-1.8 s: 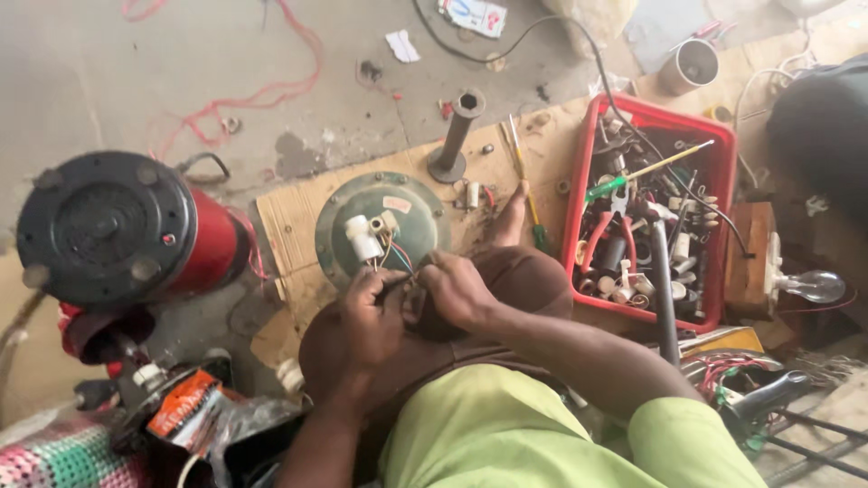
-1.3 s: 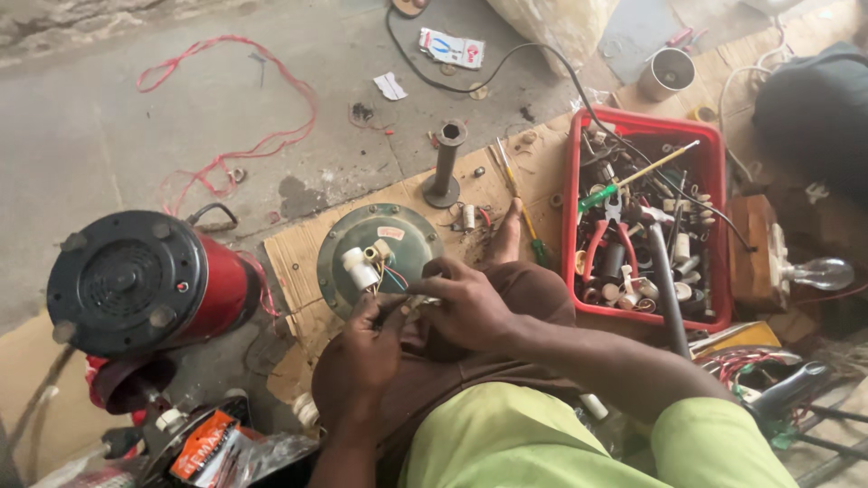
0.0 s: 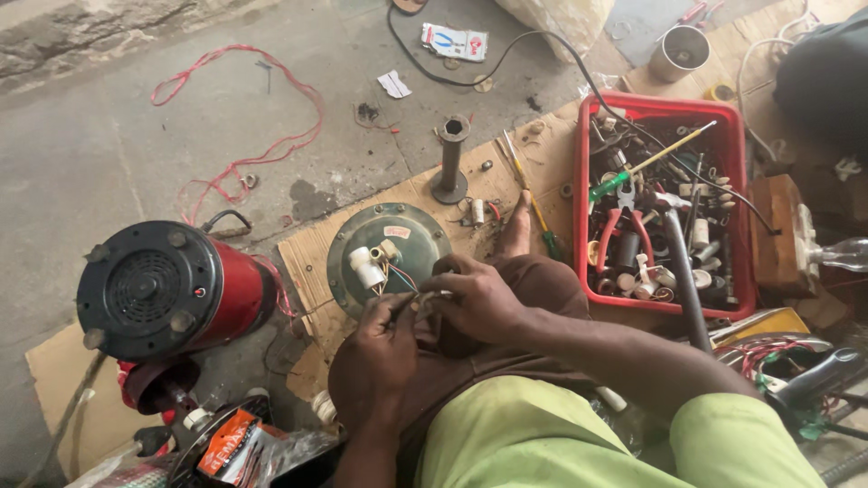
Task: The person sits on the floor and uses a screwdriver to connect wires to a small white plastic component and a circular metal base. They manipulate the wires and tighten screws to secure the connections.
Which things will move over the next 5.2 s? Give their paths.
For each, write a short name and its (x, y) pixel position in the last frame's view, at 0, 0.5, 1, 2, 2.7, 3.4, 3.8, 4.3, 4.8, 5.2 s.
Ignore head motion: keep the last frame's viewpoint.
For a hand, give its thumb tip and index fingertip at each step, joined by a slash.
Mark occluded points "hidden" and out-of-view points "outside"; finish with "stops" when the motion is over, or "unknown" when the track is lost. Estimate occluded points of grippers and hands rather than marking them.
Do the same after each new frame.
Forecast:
small yellow-handled screwdriver: (442, 296) hidden hidden (426, 292) (453, 277) (496, 296) hidden hidden hidden hidden
left hand: (411, 304)/(410, 296) (419, 293)/(420, 264) (401, 299)/(407, 289) (400, 297)/(405, 281) (424, 289)/(422, 276) (427, 285)/(423, 276) (427, 285)/(422, 272) (418, 287)/(420, 278) (425, 282)/(422, 275) (425, 281)/(421, 275)
right hand: (432, 302)/(422, 285) (430, 297)/(424, 283) (417, 294)/(424, 286) (418, 294)/(419, 278) (439, 272)/(451, 269) (453, 244)/(465, 261) (437, 271)/(439, 268) (434, 269)/(448, 281) (455, 252)/(455, 251) (449, 276)/(443, 266)

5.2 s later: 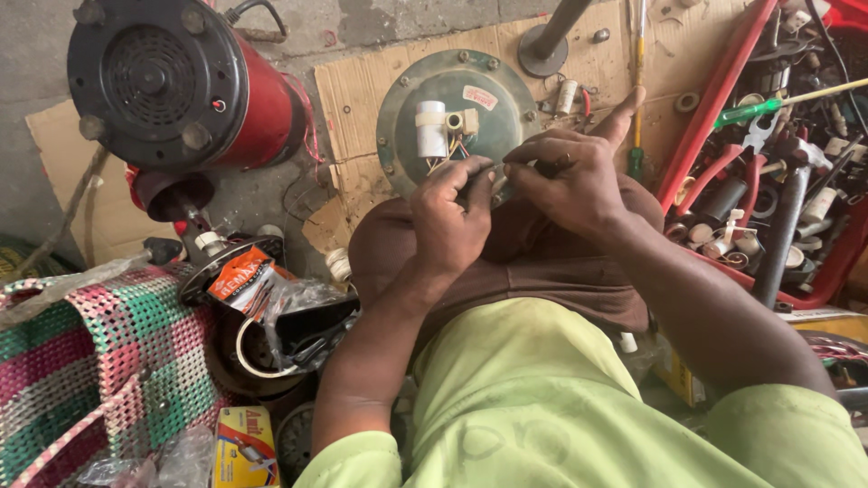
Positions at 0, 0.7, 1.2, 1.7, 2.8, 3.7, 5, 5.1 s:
bunch of thin coloured motor wires: (458, 150) (460, 149) (460, 143) (462, 142) (461, 136) (497, 148) (487, 123) (488, 120)
left hand: (488, 170)/(487, 161) (484, 172)/(488, 152) (482, 163)/(487, 158) (487, 162)/(491, 158) (472, 165)/(476, 146) (492, 142)/(502, 143) (489, 130)/(488, 109) (490, 126)/(490, 117)
right hand: (515, 170)/(511, 157) (502, 155)/(505, 144) (529, 145)/(515, 148) (516, 149)/(503, 152) (491, 204)/(493, 155) (516, 151)/(510, 162) (502, 103)/(503, 134) (508, 99)/(503, 122)

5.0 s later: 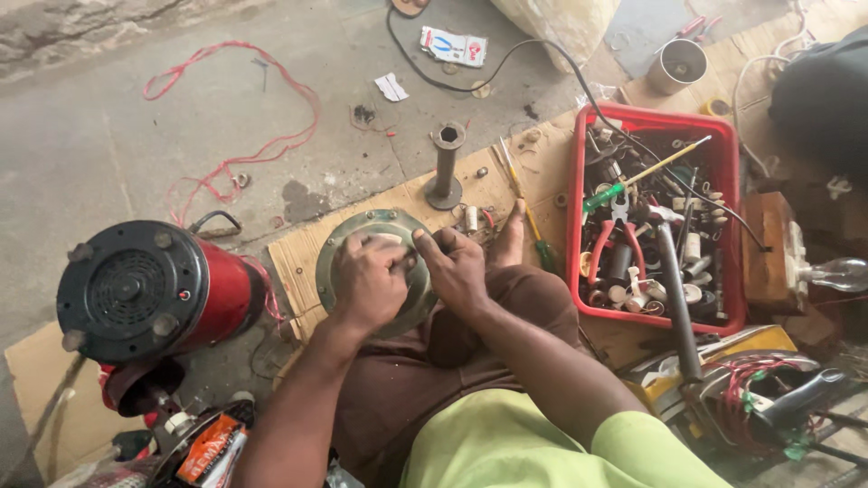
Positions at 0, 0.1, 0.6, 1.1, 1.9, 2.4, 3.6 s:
small yellow-handled screwdriver: hidden hidden hidden hidden (473, 278) hidden (473, 298)
right hand: (418, 236)/(427, 259) (421, 232)/(424, 250) (408, 244)/(414, 249) (411, 237)/(429, 257) (437, 244)/(438, 239) (427, 237)/(429, 233) (450, 246)/(446, 249)

